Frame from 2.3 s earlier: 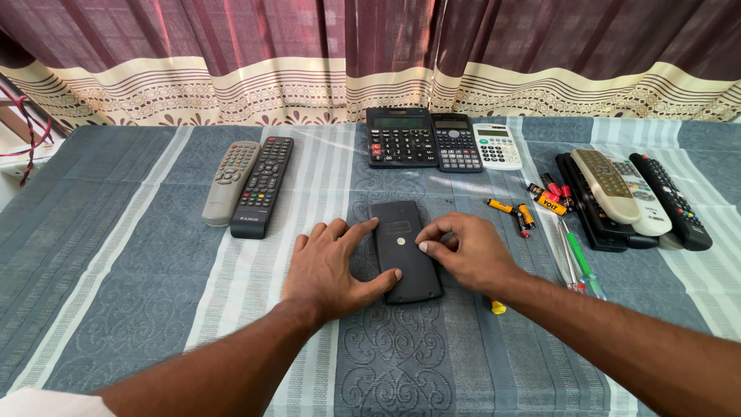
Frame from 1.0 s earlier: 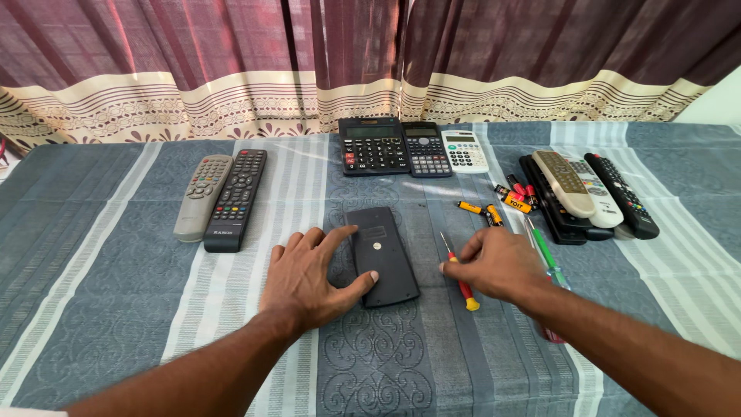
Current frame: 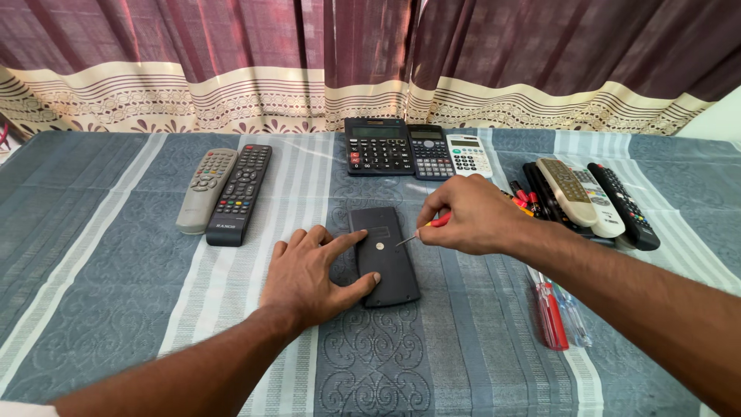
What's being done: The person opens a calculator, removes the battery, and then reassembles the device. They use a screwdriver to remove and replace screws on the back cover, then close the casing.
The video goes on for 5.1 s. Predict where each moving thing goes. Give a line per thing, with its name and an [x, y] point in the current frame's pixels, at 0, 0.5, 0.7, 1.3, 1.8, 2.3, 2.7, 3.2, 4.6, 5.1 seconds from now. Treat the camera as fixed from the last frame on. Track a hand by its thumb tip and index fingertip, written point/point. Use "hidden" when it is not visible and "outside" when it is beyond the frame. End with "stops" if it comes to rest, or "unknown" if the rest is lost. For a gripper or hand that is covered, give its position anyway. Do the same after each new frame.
small red and yellow screwdriver: [435, 225] [432, 230] [432, 233] [421, 227] [426, 234] [432, 240] [422, 235] [422, 230] [415, 223] [410, 223]
left hand: [374, 284]/[358, 238] [374, 284]/[357, 238] [374, 284]/[356, 238] [374, 284]/[356, 236] [374, 282]/[356, 234] [374, 283]/[356, 236] [375, 281]/[356, 235] [373, 284]/[355, 236] [379, 282]/[375, 223] [379, 283]/[375, 224]
right hand: [426, 236]/[425, 231] [426, 240]/[425, 233] [428, 242]/[427, 236] [412, 243]/[405, 235] [402, 235]/[423, 230] [425, 235]/[422, 222] [404, 232]/[425, 223] [417, 235]/[421, 220] [409, 235]/[423, 217] [405, 236]/[423, 223]

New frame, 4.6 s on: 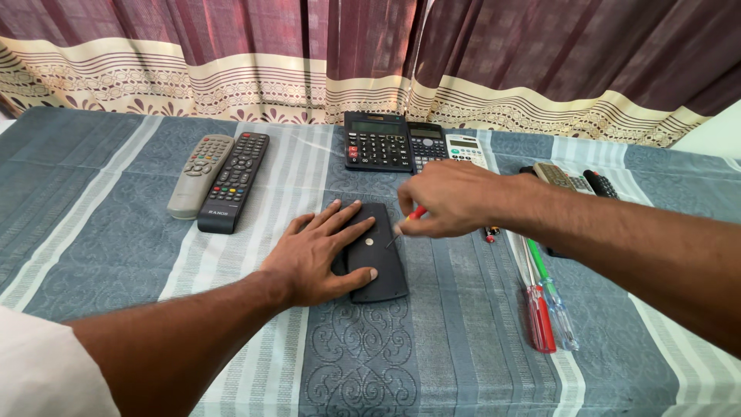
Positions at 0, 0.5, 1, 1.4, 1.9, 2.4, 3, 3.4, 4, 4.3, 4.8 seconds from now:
right hand: [404, 232]/[418, 215] [399, 233]/[419, 221] [407, 237]/[406, 214] [399, 234]/[411, 220] [407, 233]/[398, 205] [394, 232]/[405, 216] [401, 235]/[397, 206] [401, 233]/[408, 211] [395, 229]/[428, 218] [408, 239]/[408, 212] [396, 235]/[411, 225]

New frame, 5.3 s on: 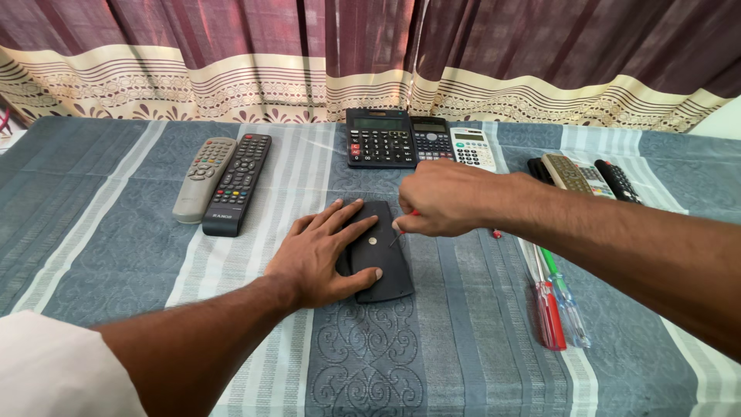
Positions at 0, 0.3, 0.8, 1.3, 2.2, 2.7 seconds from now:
right hand: [405, 227]/[433, 223] [405, 233]/[420, 222] [402, 223]/[435, 215] [398, 231]/[423, 222] [400, 220]/[415, 208] [399, 217]/[410, 198]

